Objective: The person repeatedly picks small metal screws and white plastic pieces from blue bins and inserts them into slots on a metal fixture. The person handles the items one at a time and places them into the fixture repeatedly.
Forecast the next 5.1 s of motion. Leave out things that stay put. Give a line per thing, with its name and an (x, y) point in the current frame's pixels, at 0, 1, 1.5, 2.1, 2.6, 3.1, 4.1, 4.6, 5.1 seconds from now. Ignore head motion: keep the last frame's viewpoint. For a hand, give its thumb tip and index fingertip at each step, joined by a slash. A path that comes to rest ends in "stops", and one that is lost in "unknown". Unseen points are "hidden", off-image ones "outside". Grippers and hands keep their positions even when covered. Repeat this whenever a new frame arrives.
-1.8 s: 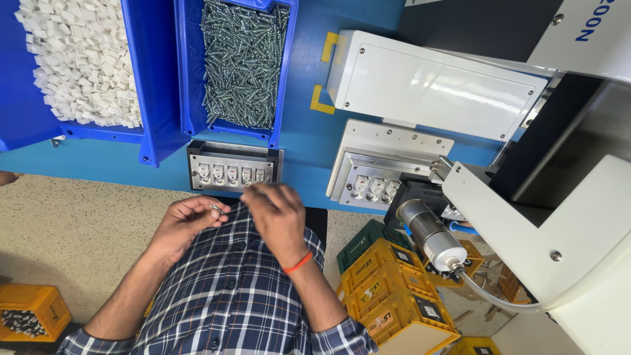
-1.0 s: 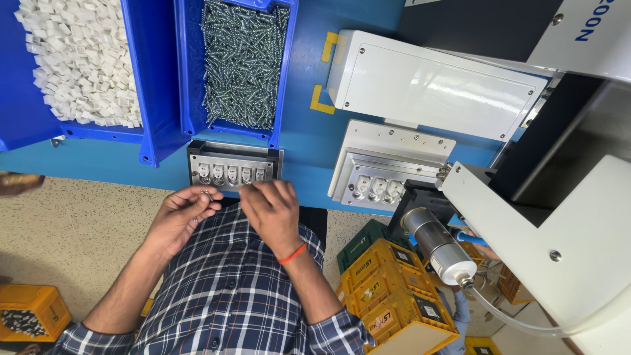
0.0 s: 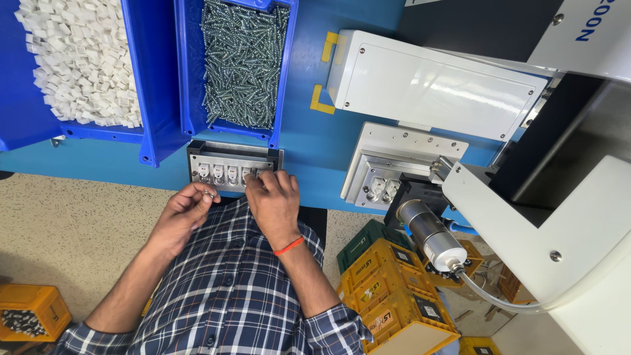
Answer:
bunch of small metal screws: (208, 193) (204, 194) (216, 198) (198, 186) (197, 187) (204, 188) (186, 208) hidden hidden
left hand: (209, 197)/(215, 197) (201, 195)/(208, 195) (214, 202)/(220, 198) (198, 190)/(212, 190) (196, 191)/(209, 190) (203, 193)/(216, 191) (183, 217)/(189, 189) (186, 214)/(177, 173) (196, 220)/(201, 210)
right hand: (248, 185)/(249, 178) (249, 186)/(249, 179) (227, 201)/(228, 192) (234, 187)/(233, 179) (239, 186)/(235, 176) (233, 183)/(232, 176) (223, 188)/(222, 179) (198, 207)/(192, 196) (201, 224)/(201, 216)

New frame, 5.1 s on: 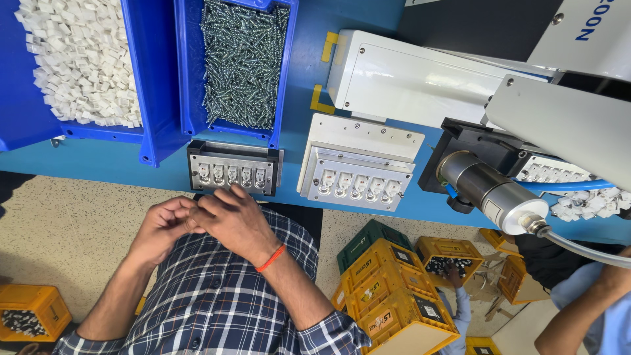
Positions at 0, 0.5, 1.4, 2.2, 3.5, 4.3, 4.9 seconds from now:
handful of white plastic pieces: hidden hidden hidden (100, 170) (196, 204) (198, 206) (201, 202)
left hand: (196, 221)/(201, 211) (160, 198)/(159, 190) (135, 85)/(129, 74) (90, 162)/(117, 176) (195, 205)/(209, 191) (190, 203)/(204, 203) (193, 199)/(207, 199)
right hand: (200, 225)/(201, 216) (206, 182)/(208, 178) (244, 219)/(246, 210) (213, 238)/(220, 217) (267, 190)/(265, 178) (258, 182)/(259, 176) (259, 180)/(259, 174)

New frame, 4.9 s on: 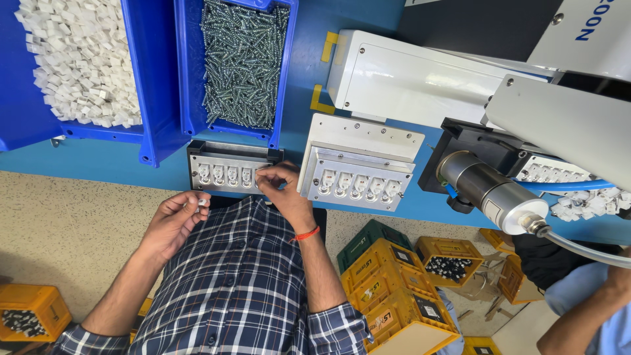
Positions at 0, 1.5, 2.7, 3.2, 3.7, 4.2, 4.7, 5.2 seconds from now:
handful of white plastic pieces: (201, 202) (201, 203) (185, 199) (187, 204) (197, 209) (183, 197) (178, 199) (169, 199)
left hand: (192, 199)/(207, 199) (200, 201)/(210, 197) (187, 197)/(200, 192) (180, 198)/(196, 195) (193, 206)/(205, 192) (177, 203)/(184, 192) (172, 202)/(177, 193) (164, 198)/(169, 192)
right hand: (259, 180)/(259, 174) (246, 177)/(246, 171) (233, 177)/(231, 171) (233, 174)/(230, 170) (198, 211)/(198, 202) (221, 175)/(218, 169) stops

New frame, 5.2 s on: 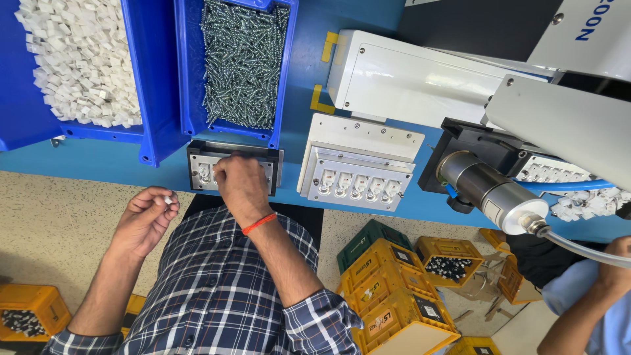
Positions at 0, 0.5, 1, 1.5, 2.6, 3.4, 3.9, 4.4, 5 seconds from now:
five-slot metal fixture plate: (232, 174) (232, 174) (232, 174) (232, 174) (232, 174) (232, 174) (232, 174) (227, 189) hidden
bunch of white plastic housings: hidden hidden hidden hidden (164, 180) (188, 192) (115, 183) hidden hidden
left hand: (162, 200)/(167, 194) (167, 200)/(170, 194) (43, 153)/(40, 135) (128, 183)/(132, 176) (170, 190)/(163, 168) (165, 179)/(185, 185) (93, 171)/(104, 170) (11, 190)/(6, 177) (348, 187)/(367, 160)
right hand: (217, 173)/(213, 171) (178, 204)/(171, 192) (198, 177)/(193, 169) (202, 172)/(199, 168) (218, 188)/(220, 172) (255, 186)/(252, 173) (160, 205)/(148, 186) (240, 190)/(230, 167) (495, 210)/(504, 206)

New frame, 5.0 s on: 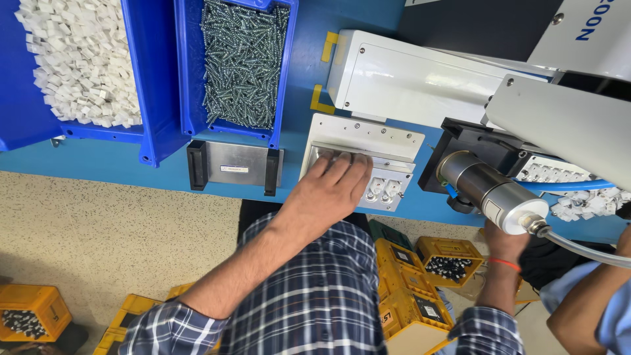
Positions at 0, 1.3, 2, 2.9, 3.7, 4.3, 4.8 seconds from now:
five-slot metal fixture plate: (361, 184) (232, 207) (237, 176) stops
bunch of small metal screws: hidden hidden hidden hidden (231, 106) (233, 189) (219, 231)
left hand: (345, 185)/(363, 158) (227, 226)/(226, 190) (232, 185)/(238, 155) (263, 101)/(259, 81) (240, 113)/(243, 106) (242, 194)/(235, 182) (221, 228)/(214, 217)
right hand: (494, 207)/(502, 203) (351, 213)/(355, 161) (490, 158)/(516, 148) (421, 203)/(426, 198) (337, 241)/(340, 232) (249, 245)/(264, 227) (220, 245)/(229, 233)

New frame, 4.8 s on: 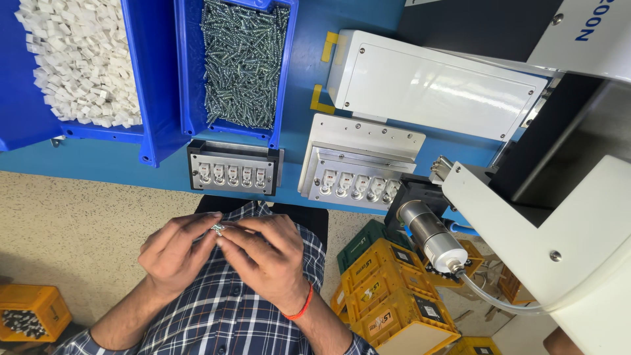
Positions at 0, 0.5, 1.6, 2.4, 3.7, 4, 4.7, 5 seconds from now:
bunch of small metal screws: (218, 229) (185, 205) (201, 195) (206, 195) (195, 195) (193, 200) (197, 199) (199, 200)
small metal screw: hidden (242, 210) (261, 178) hidden hidden hidden hidden hidden
left hand: (220, 226)/(213, 215) (198, 213)/(203, 204) (208, 198)/(217, 201) (206, 201)/(219, 190) (194, 201)/(202, 188) (194, 206)/(200, 192) (198, 205)/(202, 195) (202, 209)/(202, 197)
right hand: (219, 243)/(228, 231) (248, 218)/(252, 211) (258, 181)/(261, 178) (249, 186)/(249, 178) (233, 188)/(234, 181) (236, 183)/(233, 175) (207, 205)/(208, 199) (207, 203)/(212, 197)

